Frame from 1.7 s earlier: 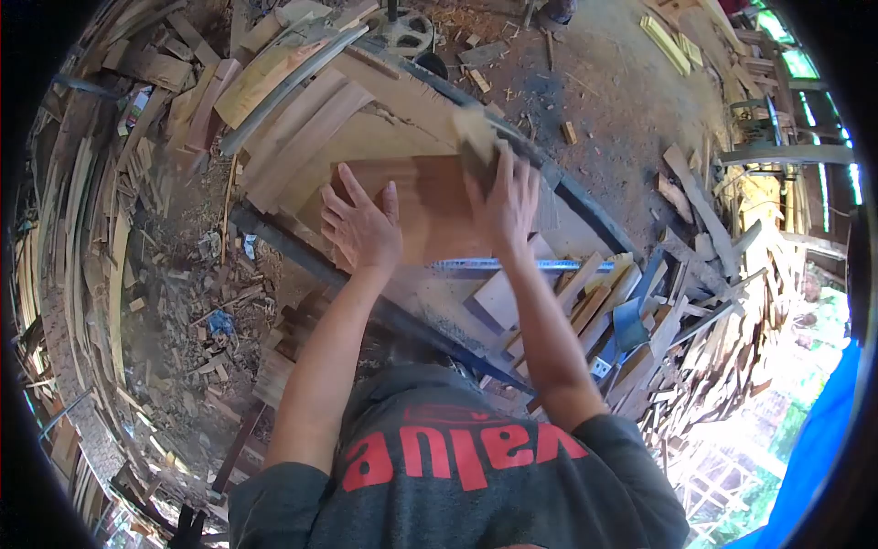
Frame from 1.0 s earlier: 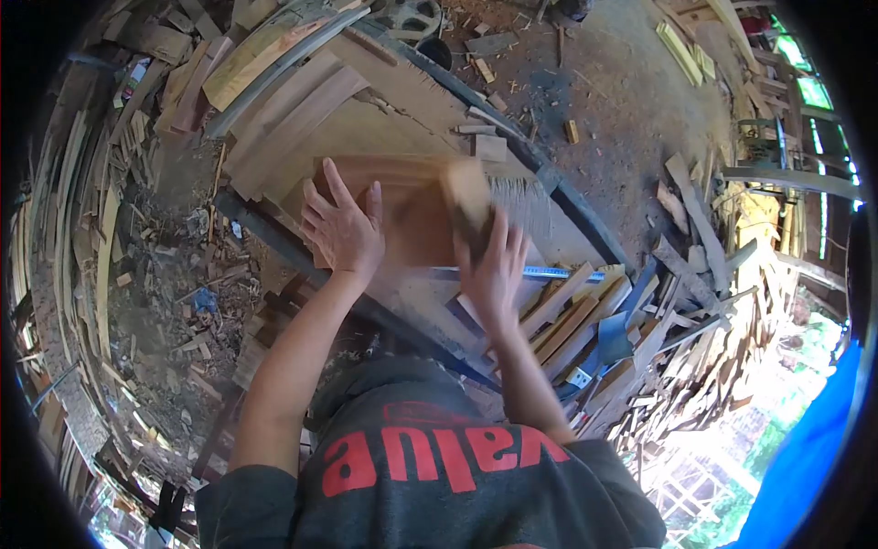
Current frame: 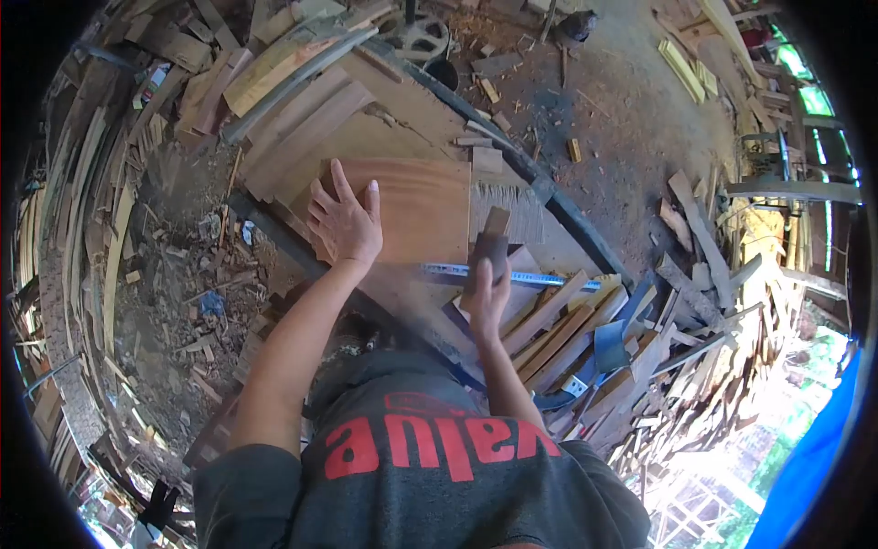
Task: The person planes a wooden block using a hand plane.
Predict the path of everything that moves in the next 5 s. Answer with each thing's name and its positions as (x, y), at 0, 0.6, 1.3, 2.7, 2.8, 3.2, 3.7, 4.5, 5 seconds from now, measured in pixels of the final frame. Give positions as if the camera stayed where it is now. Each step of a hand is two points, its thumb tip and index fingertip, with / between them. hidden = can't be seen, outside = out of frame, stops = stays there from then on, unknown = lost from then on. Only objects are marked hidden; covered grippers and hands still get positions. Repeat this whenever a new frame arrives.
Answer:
wooden sanding block wrapped in dark sandpaper: (490, 250) (389, 175) (563, 267) (541, 210) (531, 186) (510, 279) (467, 169) (461, 195) (456, 150)
small wooden stool (board with two legs): (398, 210) (373, 212) (384, 211) (316, 268) (372, 229) (391, 206) (382, 210) stops
left hand: (372, 185)/(332, 160) (337, 206)/(315, 196) (344, 265)/(321, 259) (381, 180)/(384, 142) (402, 166)/(404, 133) (422, 163)/(410, 152) (428, 175)/(412, 161) (418, 180)/(421, 161) (415, 180)/(414, 161)
right hand: (481, 266)/(497, 249) (376, 181)/(394, 141) (556, 272)/(569, 271) (202, 401)/(228, 247) (517, 295)/(525, 185) (506, 295)/(513, 283) (452, 190)/(486, 177) (443, 219)/(480, 197) (442, 176)/(480, 157)

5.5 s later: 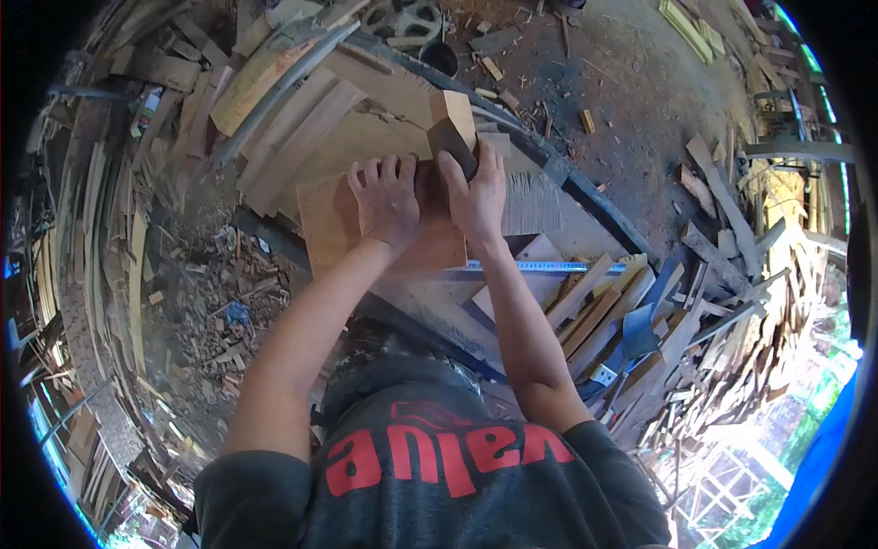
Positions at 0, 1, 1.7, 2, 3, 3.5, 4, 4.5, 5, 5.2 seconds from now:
wooden sanding block wrapped in dark sandpaper: (453, 137) (473, 192) (463, 153) (472, 252) (466, 179) (461, 143) (505, 310) (511, 323) (528, 332) (527, 300)
left hand: (418, 176)/(409, 159) (424, 171)/(414, 157) (422, 172)/(411, 159) (420, 171)/(409, 159) (421, 175)/(412, 161) (420, 172)/(411, 161) (425, 176)/(418, 156) (469, 241)/(460, 193) (400, 209)/(359, 174) (334, 225)/(299, 199)
right hand: (448, 167)/(481, 144) (463, 217)/(487, 200) (453, 177)/(481, 163) (460, 269)/(490, 248) (455, 202)/(485, 187) (452, 163)/(477, 151) (501, 324)/(510, 310) (524, 329)/(503, 325) (546, 336)/(512, 333) (540, 307)/(512, 302)

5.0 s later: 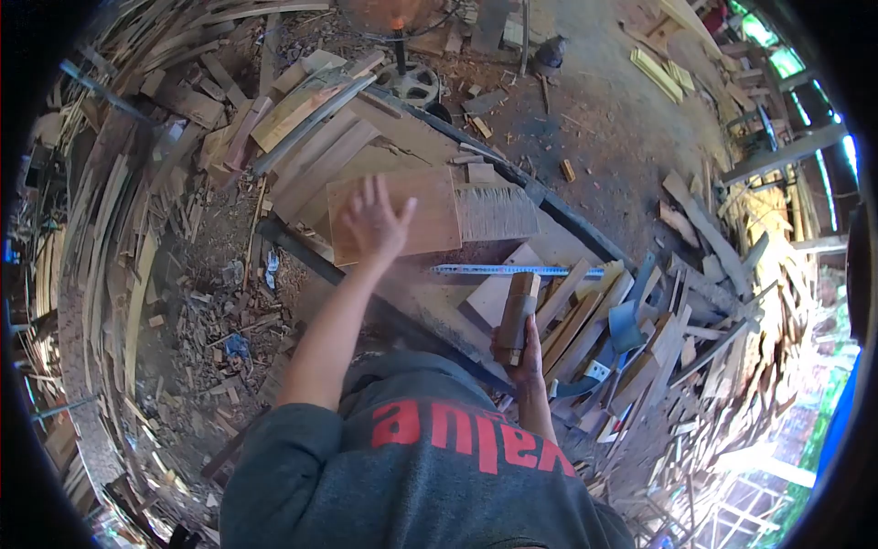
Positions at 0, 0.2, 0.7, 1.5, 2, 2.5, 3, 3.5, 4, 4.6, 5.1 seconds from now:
wooden sanding block wrapped in dark sandpaper: (517, 316) (514, 286) (466, 200) (525, 240) (537, 299) (529, 323) (517, 312) (506, 317) (503, 309) (524, 304) (488, 228)
small wooden stool (board with two legs): (395, 214) (393, 214) (393, 215) (429, 203) (427, 205) (427, 205) (427, 205) (427, 205) (429, 206) (418, 203) (410, 192)
left hand: (408, 203)/(379, 174) (354, 218)/(328, 195) (345, 179)/(349, 184) (372, 225)/(368, 227) (359, 261)/(365, 257) (376, 239)/(388, 237) (396, 238)/(387, 233) (409, 283)/(437, 275) (389, 248)/(405, 243) (421, 232)/(426, 208) (461, 184)/(443, 186)
right hand: (534, 317)/(503, 319) (525, 289)/(501, 291) (470, 199)/(465, 203) (538, 236)/(513, 239) (548, 301)/(524, 299) (537, 327)/(525, 320) (521, 318)/(516, 310) (509, 323)/(507, 319) (504, 320)/(504, 314) (523, 317)/(522, 306) (475, 242)/(498, 237)

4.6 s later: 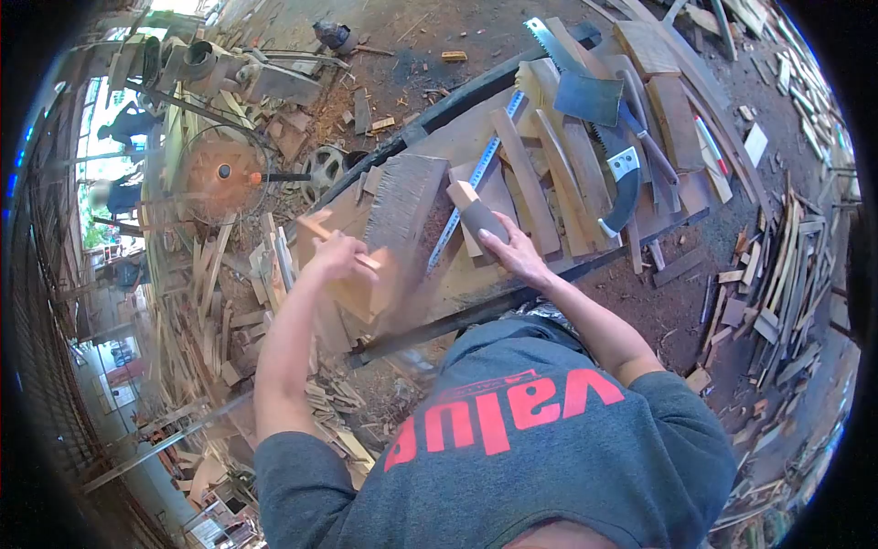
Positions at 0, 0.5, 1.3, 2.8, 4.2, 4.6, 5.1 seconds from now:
wooden sanding block wrapped in dark sandpaper: (479, 220) (392, 220) (386, 243) (338, 261) (363, 208) (310, 248) (325, 260)
small wooden stool (board with two legs): (347, 272) (346, 267) (326, 281) (324, 312) (320, 308) stops
left hand: (369, 281)/(358, 263) (355, 221)/(359, 231) (334, 261)/(346, 268) (360, 287)/(345, 291) (355, 277)/(333, 283) stops
right hand: (482, 234)/(490, 216) (394, 242)/(409, 211) (394, 256)/(403, 235) (344, 281)/(355, 243) (361, 219)/(375, 196) (323, 258)/(326, 227) (333, 271)/(337, 241)

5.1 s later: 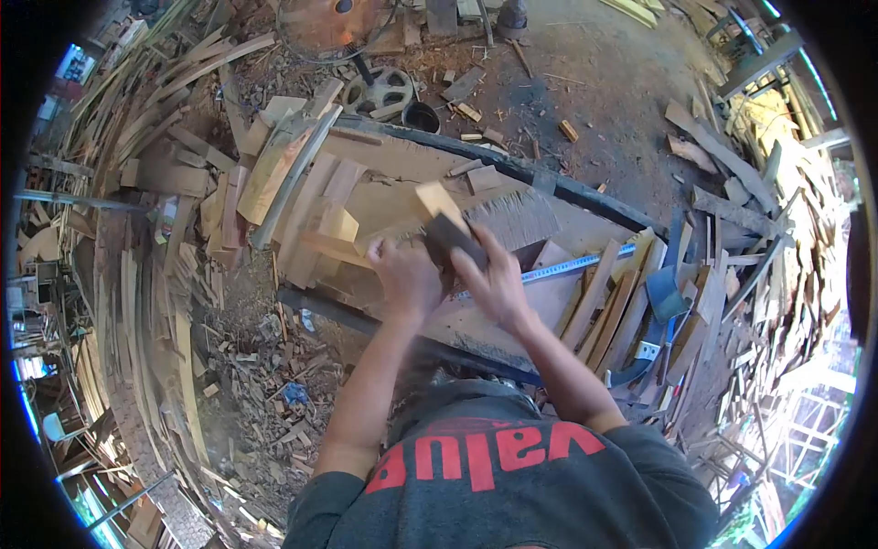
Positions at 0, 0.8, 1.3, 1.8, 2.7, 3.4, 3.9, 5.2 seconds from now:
wooden sanding block wrapped in dark sandpaper: (449, 231) (448, 244) (499, 259) (458, 223) (444, 207) (448, 216) (546, 262) (472, 294)
small wooden stool (board with two legs): (364, 257) (364, 257) (377, 252) (375, 251) (370, 251) (366, 245) (372, 259) (409, 250)
left hand: (442, 261)/(423, 246) (441, 266)/(424, 255) (450, 256)/(424, 240) (453, 258)/(433, 244) (452, 259)/(429, 242) (451, 259)/(428, 244) (438, 295)/(417, 265) (436, 281)/(428, 249)
right hand: (457, 255)/(472, 226) (449, 261)/(466, 230) (507, 267)/(511, 259) (462, 252)/(480, 224) (447, 233)/(468, 211) (449, 242)/(470, 223) (565, 268)/(541, 270) (480, 309)/(474, 289)

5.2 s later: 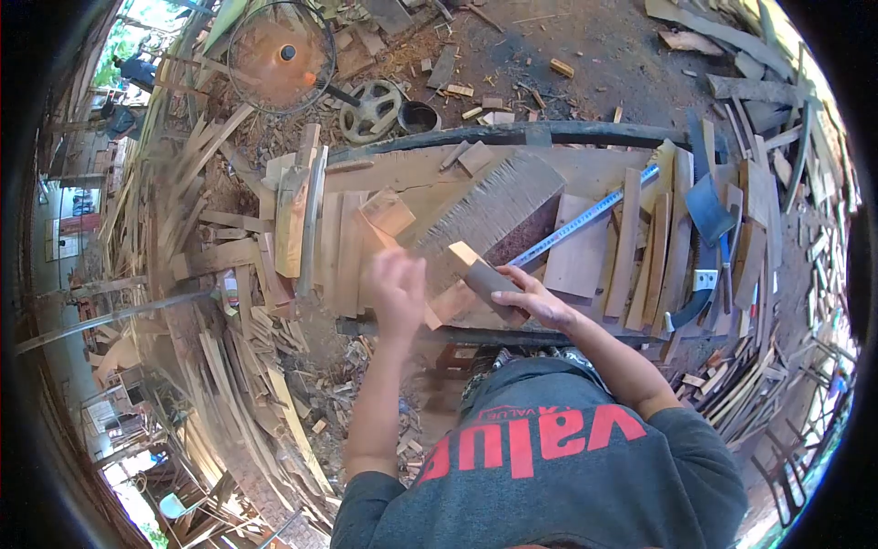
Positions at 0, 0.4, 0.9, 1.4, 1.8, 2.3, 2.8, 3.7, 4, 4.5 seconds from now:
wooden sanding block wrapped in dark sandpaper: (487, 281) (484, 293) (512, 208) (539, 184) (503, 161) (475, 190) (461, 165) (425, 155) (512, 260) (546, 291)
small wooden stool (board with two legs): (406, 264) (422, 267) (406, 244) (417, 236) (434, 205) (425, 243) (453, 230) (451, 225) (445, 224) (454, 222)
left hand: (442, 283)/(423, 256) (412, 237)/(388, 205) (388, 253)/(370, 214) (394, 240)/(380, 203) (430, 237)/(380, 223) (451, 262)/(395, 202) (422, 179)/(417, 171) (415, 181)/(411, 170) (412, 183)/(410, 173) (408, 177)/(405, 169)
right hand: (494, 296)/(492, 274) (496, 310)/(497, 282) (525, 233)/(521, 209) (543, 196)/(551, 184) (517, 176)/(517, 154) (488, 203)/(488, 177) (469, 193)/(483, 160) (434, 183)/(453, 147) (520, 301)/(537, 249) (548, 333)/(567, 285)

